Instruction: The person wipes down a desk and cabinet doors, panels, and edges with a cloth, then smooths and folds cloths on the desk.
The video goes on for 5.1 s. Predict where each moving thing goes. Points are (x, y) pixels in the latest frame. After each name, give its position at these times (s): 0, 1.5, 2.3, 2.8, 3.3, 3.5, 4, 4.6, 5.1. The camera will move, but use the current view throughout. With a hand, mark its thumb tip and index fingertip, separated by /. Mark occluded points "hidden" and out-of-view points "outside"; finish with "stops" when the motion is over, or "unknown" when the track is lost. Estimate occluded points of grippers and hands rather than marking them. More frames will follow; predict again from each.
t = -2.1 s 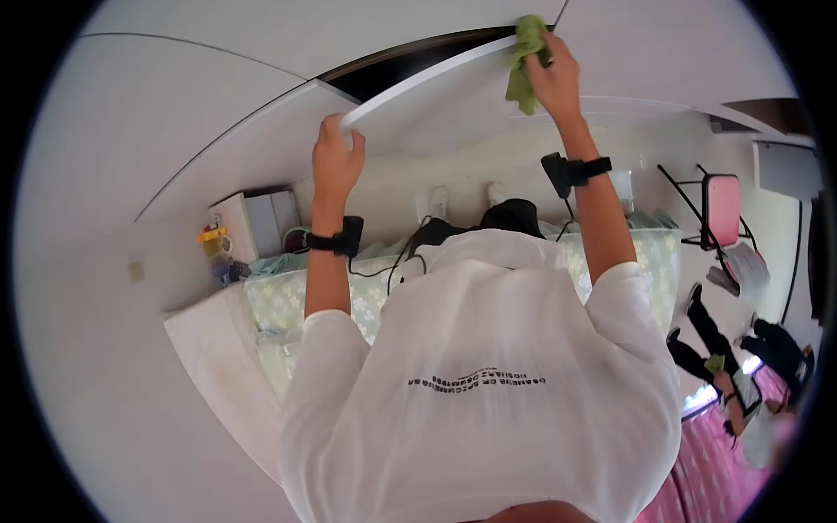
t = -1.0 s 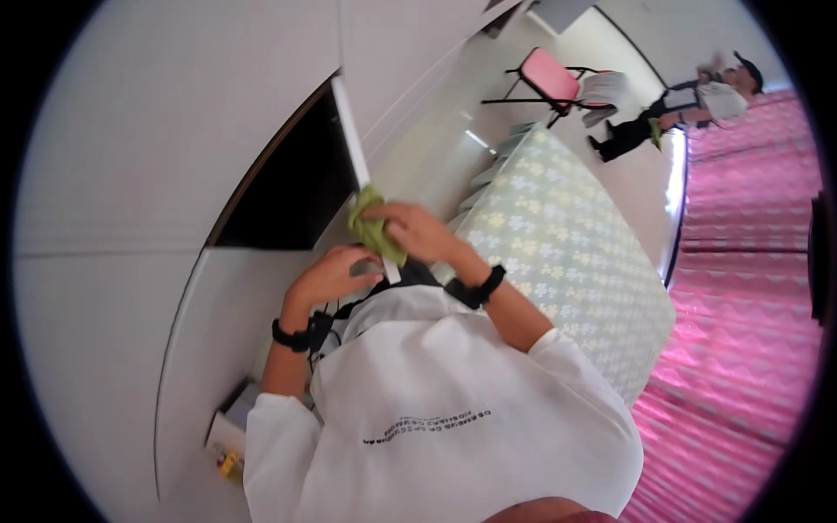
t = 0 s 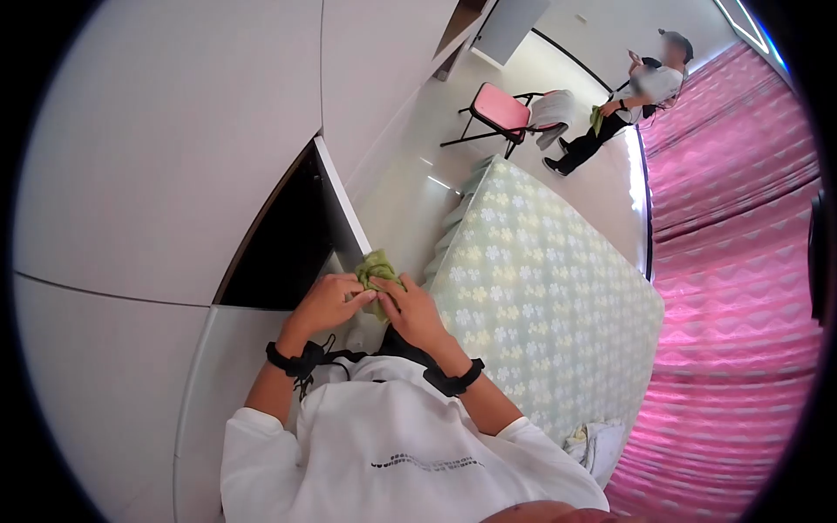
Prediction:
green cleaning cloth: (377, 275) (370, 275) (354, 295) (328, 215) (334, 210) (341, 210) (336, 185) (339, 224) (346, 248)
white lower cabinet door: (343, 213) (340, 254) (322, 241) (346, 271) (335, 273) (342, 264) (345, 251) (336, 258) (331, 233)
left hand: (371, 293)/(363, 298) (365, 223)/(359, 201) (346, 286)/(357, 261) (338, 239)/(342, 213) (348, 244)/(362, 228) (345, 240)/(357, 230) (329, 204)/(323, 165) (322, 216)/(336, 198) (336, 257)/(336, 225)
right hand: (383, 299)/(376, 283) (369, 299)/(383, 267) (365, 344)/(365, 310) (358, 324)/(366, 288) (358, 312)/(365, 275) (364, 308)/(371, 273) (373, 306)/(378, 268) (356, 314)/(364, 275) (353, 311)/(362, 277)

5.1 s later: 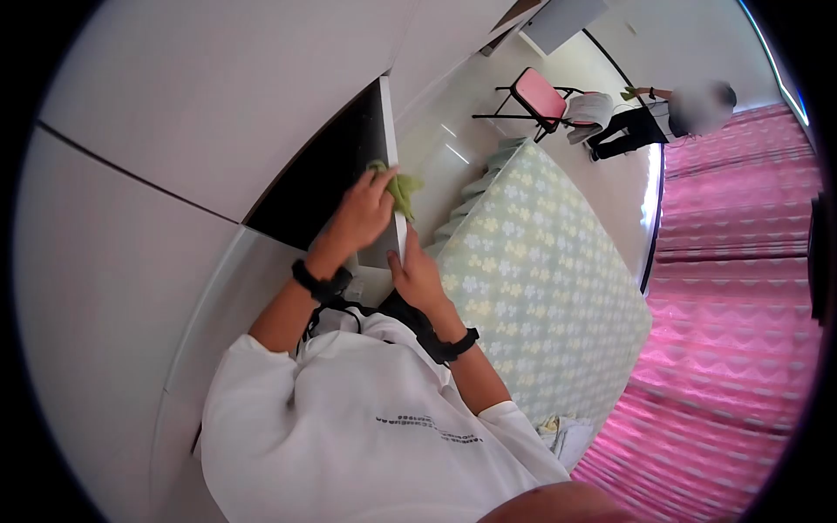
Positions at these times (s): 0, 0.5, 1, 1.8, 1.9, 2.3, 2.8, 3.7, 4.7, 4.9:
green cleaning cloth: (400, 188) (381, 144) (390, 161) (404, 188) (398, 165) (389, 104) (389, 112) (394, 141) (381, 236) (358, 273)
white lower cabinet door: (387, 170) (384, 181) (385, 200) (394, 162) (391, 177) (388, 189) (388, 198) (385, 212) (370, 211) (345, 238)
left hand: (388, 195)/(395, 164) (406, 166)/(400, 131) (401, 118)/(399, 94) (408, 202)/(403, 178) (407, 182)/(403, 157) (397, 116)/(393, 96) (399, 124)/(394, 103) (407, 156)/(398, 139) (392, 251)/(385, 218) (360, 283)/(358, 259)
right hand: (393, 253)/(409, 221) (384, 256)/(402, 221) (388, 256)/(405, 221) (395, 257)/(409, 223) (396, 255)/(411, 221) (395, 255)/(411, 220) (395, 255)/(411, 220) (392, 253)/(406, 220) (358, 304)/(369, 282) (325, 335)/(321, 322)

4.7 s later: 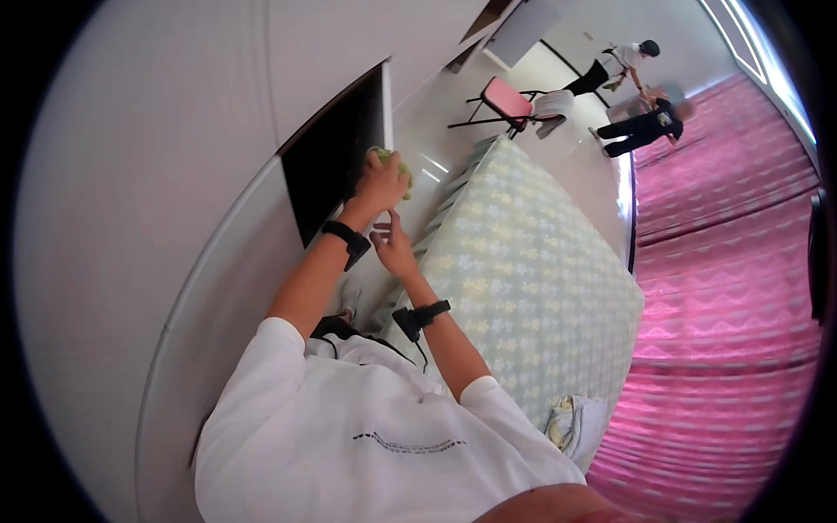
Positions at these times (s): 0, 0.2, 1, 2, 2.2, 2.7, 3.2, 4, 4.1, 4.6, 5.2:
green cleaning cloth: (394, 167) (377, 192) (311, 266) (198, 292) (204, 283) (227, 262) (250, 264) (315, 355) (313, 361) (297, 369) (345, 388)
white lower cabinet door: (388, 136) (371, 147) (311, 180) stops
white lower cabinet door: (246, 261) (246, 261) (246, 261) (246, 261) (244, 281) (238, 276) (250, 276) (244, 319) (238, 317) (231, 323) (259, 337)
left hand: (404, 177)/(396, 154) (379, 199)/(377, 180) (291, 279)/(290, 251) (191, 341)/(168, 318) (194, 335)/(167, 315) (202, 338)/(169, 314) (212, 347)/(183, 322) (299, 364)/(301, 347) (285, 363)/(292, 346) (266, 352)/(273, 345) (339, 370)/(328, 367)
right hand: (374, 233)/(383, 214) (340, 271)/(336, 259) (296, 276)/(300, 250) (213, 280)/(209, 264) (214, 281)/(207, 264) (244, 247)/(227, 218) (262, 244)/(257, 229) (320, 340)/(326, 333) (320, 348)/(327, 343) (320, 351)/(318, 336) (353, 376)/(348, 373)

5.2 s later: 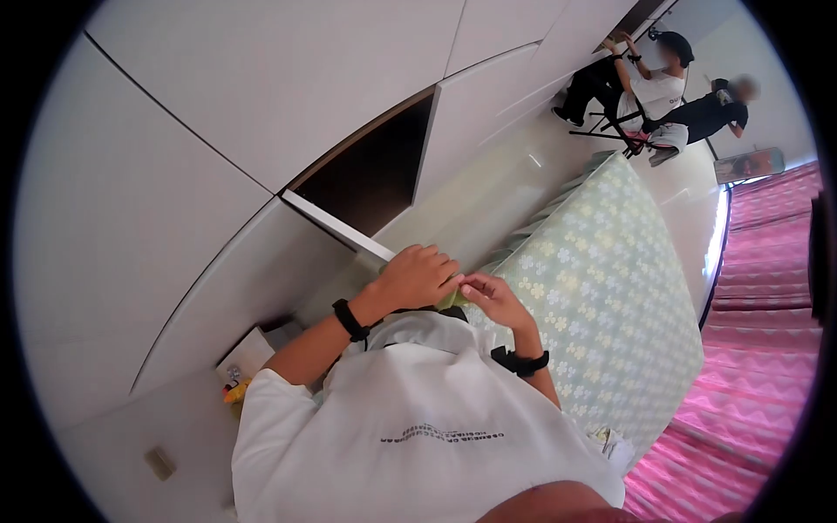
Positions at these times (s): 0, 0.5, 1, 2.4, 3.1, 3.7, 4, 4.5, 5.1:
green cleaning cloth: (451, 299) (400, 248) (450, 280) (421, 278) (384, 281) (337, 231) (385, 260) (395, 267) (330, 224)
white lower cabinet door: (360, 251) (333, 227) (356, 246) (363, 261) (334, 248) (337, 247) (347, 251) (333, 234) (346, 260)
left hand: (455, 277)/(443, 273) (399, 229)/(400, 221) (451, 302)/(456, 282) (396, 261)/(403, 257) (366, 288)/(388, 273) (389, 258)/(398, 252) (418, 306)/(438, 287) (388, 263)/(393, 252) (336, 202)/(324, 212)
right hand: (463, 290)/(457, 288) (413, 259)/(418, 251) (484, 288)/(484, 283) (434, 298)/(441, 293) (399, 291)/(392, 279) (359, 263)/(361, 230) (411, 291)/(414, 270) (422, 282)/(427, 279) (336, 232)/(349, 231)

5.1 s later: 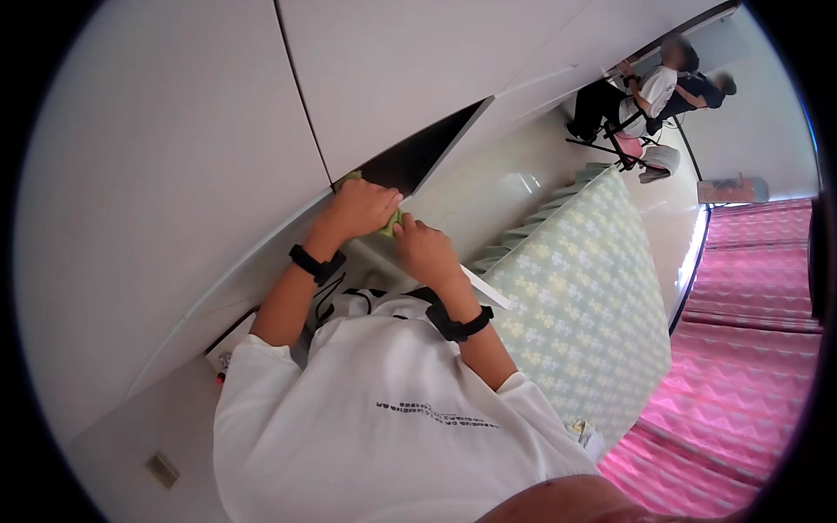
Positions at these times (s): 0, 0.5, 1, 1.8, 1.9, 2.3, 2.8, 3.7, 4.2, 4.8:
green cleaning cloth: (388, 221) (479, 293) (478, 303) (389, 248) (366, 253) (379, 261) (388, 275) (407, 236) (368, 186) (460, 231)
white lower cabinet door: (398, 258) (392, 243) (392, 248) (397, 243) (401, 246) (400, 241) (387, 243) (370, 219) (427, 237) (397, 217)
left hand: (397, 199)/(380, 207) (479, 280)/(461, 279) (481, 315)/(479, 310) (368, 266)/(371, 258) (377, 263)/(378, 255) (389, 268)/(387, 260) (396, 285)/(401, 273) (394, 256)/(404, 237) (367, 199)/(370, 178) (498, 258)/(496, 254)
right hand: (397, 230)/(407, 230) (489, 301)/(496, 300) (492, 328)/(496, 311) (445, 308)/(448, 284) (442, 304)/(447, 285) (443, 299)/(445, 281) (433, 303)/(435, 286) (444, 286)/(449, 271) (493, 274)/(496, 259) (504, 271)/(510, 229)

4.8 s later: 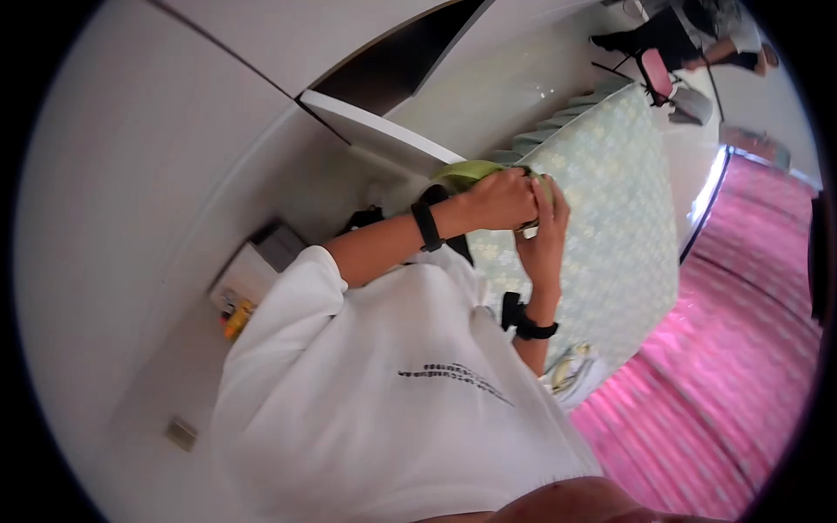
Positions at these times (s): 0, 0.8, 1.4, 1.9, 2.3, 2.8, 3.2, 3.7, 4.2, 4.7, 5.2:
green cleaning cloth: (473, 174) (530, 122) (537, 73) (621, 9) hidden outside hidden hidden hidden outside outside
white lower cabinet door: (400, 153) (404, 130) (353, 111) (378, 66) stops
left hand: (516, 207)/(514, 202) (531, 129)/(536, 119) (514, 59)/(529, 56) outside unknown
right hand: (523, 224)/(533, 182) (538, 133)/(545, 113) (549, 77)/(538, 74) (630, 14)/outside unknown

